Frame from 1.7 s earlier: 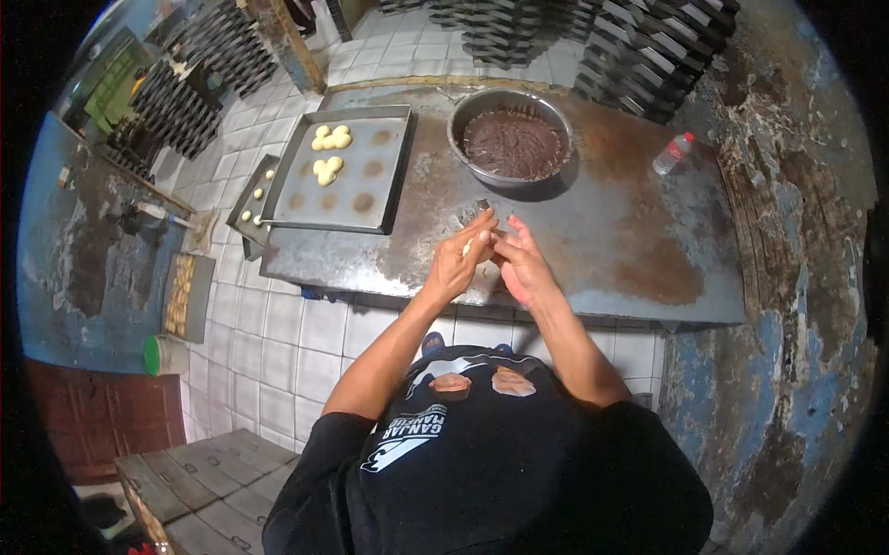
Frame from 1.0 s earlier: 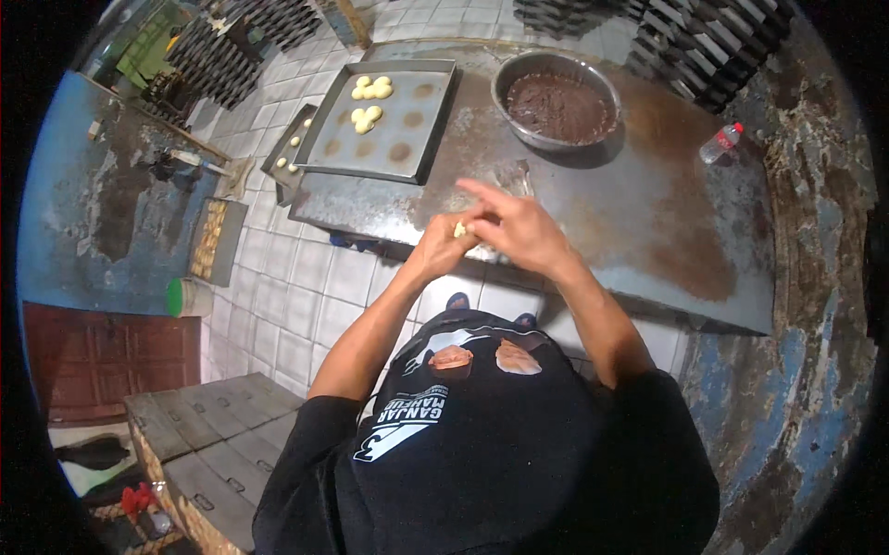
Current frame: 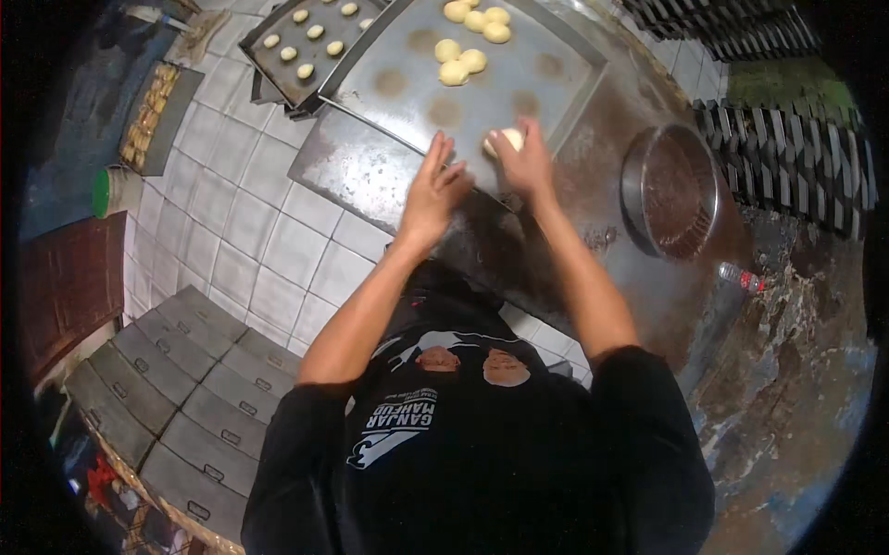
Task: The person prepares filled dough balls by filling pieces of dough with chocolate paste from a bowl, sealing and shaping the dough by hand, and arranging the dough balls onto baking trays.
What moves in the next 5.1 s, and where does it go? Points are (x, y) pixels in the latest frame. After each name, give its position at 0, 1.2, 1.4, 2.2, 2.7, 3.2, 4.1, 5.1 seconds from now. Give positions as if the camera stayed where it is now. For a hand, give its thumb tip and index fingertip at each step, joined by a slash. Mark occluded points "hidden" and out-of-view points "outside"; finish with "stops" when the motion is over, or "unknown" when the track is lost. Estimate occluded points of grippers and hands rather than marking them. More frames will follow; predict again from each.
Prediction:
pale yellow dough ball: (472, 61) (503, 236) (559, 262) (585, 324) (587, 325) (537, 325) (594, 183) (587, 270)
pale yellow dough ball: (453, 72) (537, 247) (557, 303) (574, 202) stops
left hand: (465, 175)/(449, 140) (501, 214)/(512, 218) (565, 253)/(566, 249) (582, 234)/(587, 206) (615, 326)/(600, 330) (551, 323)/(553, 305) (611, 200)/(616, 170) (602, 303)/(606, 270)
right hand: (499, 136)/(506, 135) (518, 252)/(529, 235) (574, 287)/(577, 271) (595, 333)/(598, 326) (604, 343)/(609, 331) (570, 342)/(573, 333) (639, 206)/(637, 212) (615, 288)/(626, 265)

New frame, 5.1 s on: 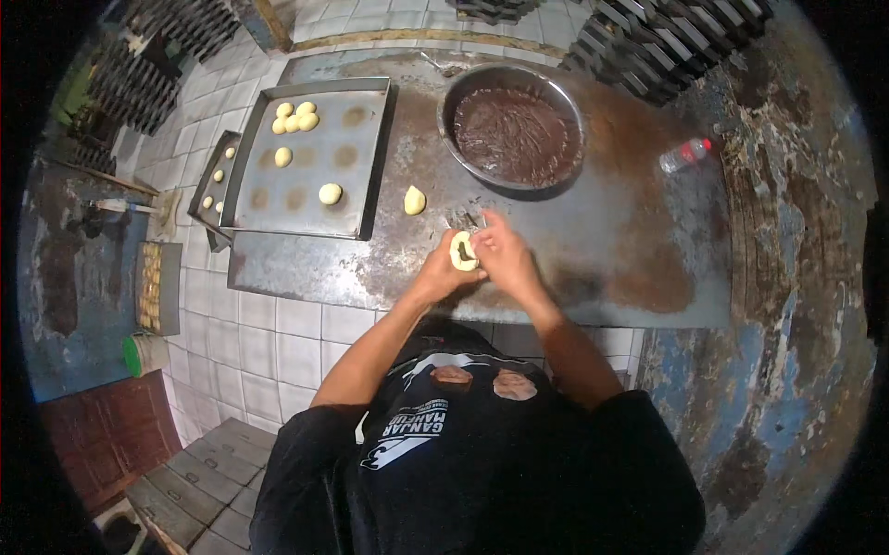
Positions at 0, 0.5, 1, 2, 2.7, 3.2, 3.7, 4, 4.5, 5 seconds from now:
pale yellow dough ball: (464, 251) (465, 286) (399, 313) hidden (294, 195) stops
pale yellow dough ball: (414, 201) (414, 201) (414, 201) (414, 201) (407, 221) (471, 316) (450, 311) (438, 226) (427, 169) (452, 176)
metal spoon: (474, 222) (474, 222) (474, 222) (474, 222) (474, 222) (474, 222) (474, 222) (486, 226) (502, 182) (462, 190)
left hand: (480, 270)/(466, 239) (499, 311)/(495, 278) (430, 342)/(405, 298) (240, 278)/(245, 270) (324, 251)/(328, 243) (457, 284)/(467, 308) (460, 310)/(462, 298) (452, 252)/(441, 218) (441, 197)/(434, 176) (459, 189)/(448, 179)
right hand: (477, 248)/(480, 222) (504, 302)/(505, 285) (423, 330)/(412, 303) (296, 209)/(292, 187) (406, 221)/(412, 219) (466, 321)/(467, 307) (461, 298)/(457, 288) (482, 250)/(485, 248) (516, 190)/(521, 192) (472, 214)/(470, 203)

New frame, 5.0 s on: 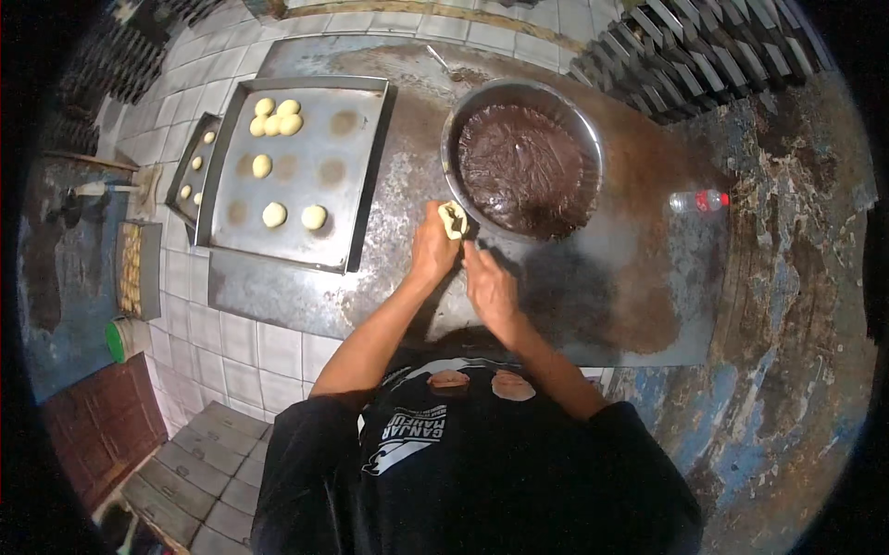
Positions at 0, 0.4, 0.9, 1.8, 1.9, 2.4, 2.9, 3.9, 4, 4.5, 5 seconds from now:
pale yellow dough ball: (453, 219) (467, 285) (507, 360) (370, 376) (342, 355) (246, 274) (241, 249) (236, 206) stops
pale yellow dough ball: (261, 165) (261, 165) (261, 165) (261, 165) (261, 165) (261, 165) (261, 165) (357, 327) (393, 335) (421, 337) (411, 213)
metal spoon: (463, 236) (489, 296) (489, 296) (489, 296) (489, 296) (489, 296) (489, 296) (489, 296) (489, 296) (494, 281) (487, 191)
left hand: (458, 228)/(447, 214) (475, 299)/(470, 267) (528, 367)/(528, 351) (398, 375)/(388, 336) (344, 346)/(356, 317) (225, 275)/(240, 257) (233, 337)/(233, 328) (325, 302)/(350, 306) (351, 318)/(369, 306) (440, 361)/(438, 322) (430, 228)/(414, 184)
right hand: (471, 264)/(469, 249) (494, 288)/(505, 260) (523, 364)/(530, 344) (386, 373)/(377, 341) (354, 363)/(355, 328) (243, 250)/(252, 252) (237, 211)/(233, 190) (350, 331)/(350, 323) (396, 338)/(397, 324) (489, 292)/(494, 288) (491, 201)/(489, 205)

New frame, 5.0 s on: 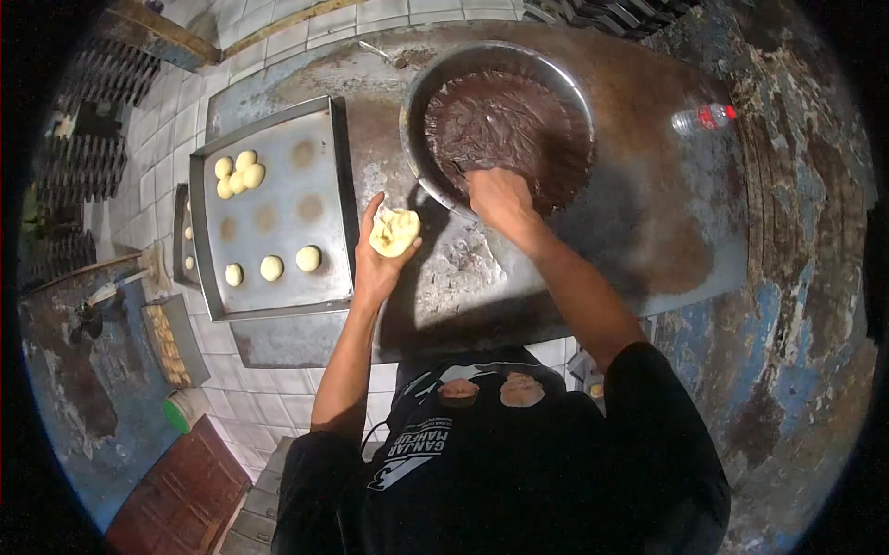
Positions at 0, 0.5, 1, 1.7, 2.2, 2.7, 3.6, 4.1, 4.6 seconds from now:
pale yellow dough ball: (394, 232) (407, 193) (469, 287) (480, 374) (356, 337) (306, 202) stops
pale yellow dough ball: (253, 175) (253, 175) (253, 175) (253, 175) (253, 175) (253, 175) (256, 171) (327, 328) (453, 360)
metal spoon: (467, 178) (429, 192) (499, 267) stops
left hand: (418, 242)/(387, 202) (429, 200)/(402, 180) (487, 304)/(472, 275) (501, 380)/(472, 336) (325, 343)/(345, 302) (267, 292)/(262, 273) (255, 313)/(249, 298) (317, 304)/(341, 303) (448, 347)/(448, 331)
right hand: (475, 187)/(475, 191) (455, 215)/(448, 203) (497, 285)/(494, 268) (497, 374)/(485, 358) (351, 353)/(349, 325) (304, 209)/(305, 183) (261, 168)/(274, 159) (337, 327)/(338, 311) (454, 364)/(448, 350)

